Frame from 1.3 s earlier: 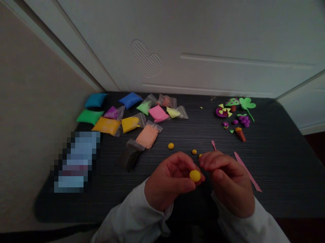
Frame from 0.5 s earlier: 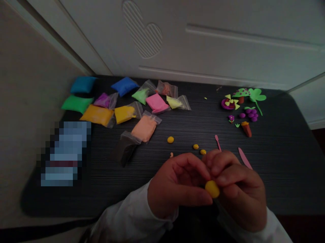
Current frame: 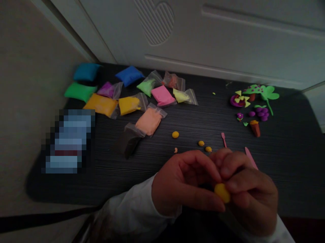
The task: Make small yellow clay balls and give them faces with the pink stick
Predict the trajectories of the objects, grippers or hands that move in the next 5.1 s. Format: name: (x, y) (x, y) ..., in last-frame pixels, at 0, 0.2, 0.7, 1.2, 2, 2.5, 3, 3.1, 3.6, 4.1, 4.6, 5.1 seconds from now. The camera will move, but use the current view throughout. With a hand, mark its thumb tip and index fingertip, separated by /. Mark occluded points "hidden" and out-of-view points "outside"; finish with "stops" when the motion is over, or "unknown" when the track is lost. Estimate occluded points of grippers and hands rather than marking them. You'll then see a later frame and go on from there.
small yellow clay ball: (222, 193) (221, 192) (220, 188) (219, 188) (218, 184) (217, 180) (216, 184) (216, 183) (215, 181) (214, 180) stops
left hand: (227, 232)/(220, 179) (224, 224)/(219, 179) (223, 210)/(215, 176) (223, 210)/(215, 176) (219, 197)/(214, 172) (211, 180)/(224, 169) (210, 183)/(226, 179) (210, 184)/(227, 180) (209, 184)/(223, 171) (212, 189)/(217, 171) (215, 187)/(218, 170) (214, 187)/(217, 170)
right hand: (234, 200)/(230, 192) (232, 198)/(229, 190) (233, 197)/(227, 187) (233, 198)/(225, 183) (239, 202)/(231, 174) (247, 202)/(241, 180) (244, 202)/(235, 180) (244, 202)/(237, 181) (237, 197)/(234, 177) (221, 186)/(224, 191) (227, 195)/(227, 176) (223, 192)/(218, 178)

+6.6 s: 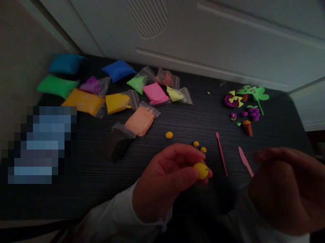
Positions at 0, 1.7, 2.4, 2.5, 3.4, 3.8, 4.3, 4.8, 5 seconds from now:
small yellow clay ball: (201, 171) (204, 172) (200, 171) (200, 171) (197, 171) (198, 171) (197, 163) stops
thin pink sculpting stick: (222, 153) (271, 192) hidden hidden (255, 191) (253, 190) hidden (279, 135) (238, 151)
left hand: (200, 175)/(205, 161) (201, 172)/(205, 158) (201, 169)/(200, 158) (201, 170)/(200, 158) (204, 171)/(202, 160) (203, 170)/(202, 159) (194, 161)/(199, 151) (197, 168)/(198, 150) (192, 159)/(198, 150)
right hand: (267, 165)/(273, 153) (250, 205)/(241, 175) unknown

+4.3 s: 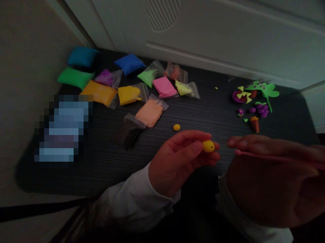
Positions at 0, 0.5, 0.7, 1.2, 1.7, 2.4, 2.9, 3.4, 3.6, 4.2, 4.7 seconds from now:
small yellow clay ball: (208, 146) (207, 146) (207, 145) (194, 138) (188, 142) (195, 147) stops
thin pink sculpting stick: (284, 160) (288, 126) (244, 145) (234, 148) stops
left hand: (203, 146)/(210, 137) (206, 153)/(208, 137) (201, 146)/(208, 137) (190, 140)/(192, 132) (190, 149)/(187, 137) (192, 151)/(198, 147) (191, 151)/(195, 145) (191, 151)/(194, 145) (191, 151)/(193, 145) (210, 172)/(216, 171) (210, 177)/(210, 177)

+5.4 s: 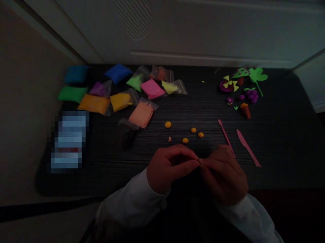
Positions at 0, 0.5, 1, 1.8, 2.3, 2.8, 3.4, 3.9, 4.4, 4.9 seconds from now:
left hand: (198, 164)/(198, 163) (197, 163)/(194, 164) (200, 164)/(199, 164) (198, 167)/(201, 164) (197, 167)/(201, 164) (198, 165)/(202, 163) (201, 163)/(200, 162) (201, 163)/(200, 161) (199, 163)/(200, 161) (191, 154)/(194, 153)
right hand: (202, 165)/(201, 163) (209, 167)/(208, 165) (206, 165)/(203, 161) (208, 159)/(205, 156) (206, 158)/(207, 153) (206, 165)/(206, 162) (203, 166)/(202, 163) (225, 164)/(224, 165) (245, 160)/(245, 162) (239, 152)/(237, 156)

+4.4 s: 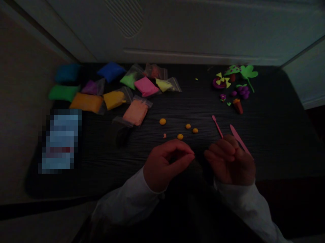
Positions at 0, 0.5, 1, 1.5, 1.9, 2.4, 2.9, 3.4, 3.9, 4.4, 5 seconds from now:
left hand: (193, 157)/(194, 155) (186, 149)/(189, 149) (183, 146)/(188, 141) (197, 157)/(198, 147) (187, 154)/(191, 149) (180, 153)/(186, 147) (179, 144)/(182, 145) (175, 142)/(176, 141) (180, 144)/(181, 148) (173, 144)/(187, 140) (149, 144)/(191, 137)
right hand: (236, 151)/(236, 153) (230, 144)/(229, 148) (227, 142)/(225, 146) (204, 152)/(201, 153) (195, 159)/(192, 154) (214, 171)/(187, 147) (209, 163)/(188, 143) (184, 152)/(178, 140) (185, 148)/(183, 143) (190, 145)/(183, 138) (200, 141)/(196, 138)

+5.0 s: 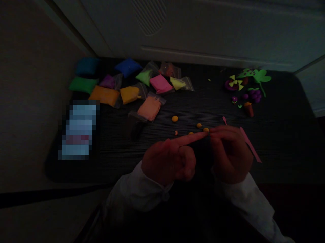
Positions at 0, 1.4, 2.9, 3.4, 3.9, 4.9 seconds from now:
small yellow clay ball: (191, 133) (191, 133) (191, 133) (190, 135) (209, 135) (199, 136)
left hand: (171, 137)/(207, 135) (173, 137)/(200, 133) (188, 142)/(190, 128) (190, 138)/(191, 131) (210, 143)/(210, 132) (202, 144)/(199, 133)
right hand: (214, 139)/(212, 136) (257, 139)/(251, 138) (271, 141)/(262, 139) (287, 138)/(272, 140) (254, 135)/(249, 135) (231, 145)/(229, 135)

